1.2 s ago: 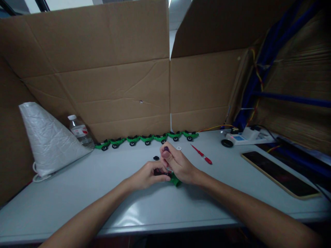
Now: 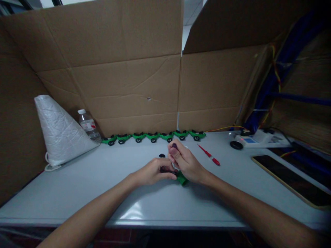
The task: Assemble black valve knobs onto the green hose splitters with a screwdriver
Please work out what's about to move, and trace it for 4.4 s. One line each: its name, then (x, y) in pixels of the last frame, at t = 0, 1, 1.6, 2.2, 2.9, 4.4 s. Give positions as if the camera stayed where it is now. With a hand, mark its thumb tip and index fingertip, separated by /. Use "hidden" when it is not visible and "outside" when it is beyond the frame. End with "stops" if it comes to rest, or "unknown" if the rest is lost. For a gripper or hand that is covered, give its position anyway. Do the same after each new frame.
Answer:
purple-handled screwdriver: (174, 149) (172, 148) (168, 149) (168, 150) (171, 146) (172, 149)
left hand: (178, 180)/(172, 178) (178, 178)/(176, 175) (178, 177)/(175, 177) (176, 173)/(170, 174) (176, 173)/(178, 171) (177, 174)/(180, 174)
right hand: (171, 150)/(170, 155) (170, 151)/(170, 158) (165, 155)/(169, 160) (165, 156)/(171, 160) (172, 146)/(163, 141) (172, 142)/(167, 157)

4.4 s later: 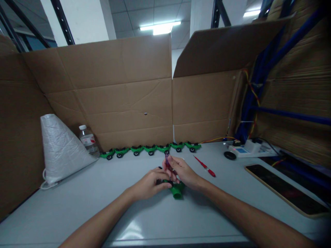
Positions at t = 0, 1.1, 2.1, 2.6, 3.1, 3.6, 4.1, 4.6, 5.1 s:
green hose splitter: (176, 189) (176, 192) (174, 190) (170, 190) (165, 191) stops
purple-handled screwdriver: (168, 162) (166, 162) (172, 154) (175, 152) (171, 157) (171, 158) (171, 156) (168, 159) hidden
left hand: (174, 188)/(177, 188) (173, 190)/(175, 187) (175, 194)/(169, 188) (165, 185)/(170, 188) (159, 184)/(168, 188) (164, 181)/(168, 185) (161, 174)/(166, 176) (158, 166)/(162, 165) (156, 162)/(159, 162)
right hand: (168, 156)/(164, 170) (164, 167)/(161, 165) (170, 157)/(169, 153) (174, 154)/(172, 146) (169, 161)/(167, 154) (168, 161)/(166, 155) (169, 160)/(167, 152) (167, 163)/(161, 154) (172, 154)/(169, 146)

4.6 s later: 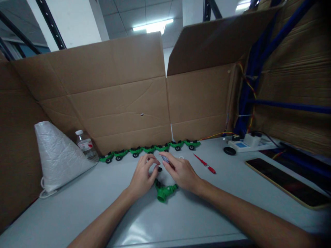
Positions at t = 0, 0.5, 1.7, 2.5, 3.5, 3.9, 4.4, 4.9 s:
purple-handled screwdriver: (166, 159) hidden hidden hidden hidden hidden hidden (190, 158)
right hand: (165, 163)/(160, 155) (171, 154)/(166, 146) (195, 157)/(190, 151) unknown

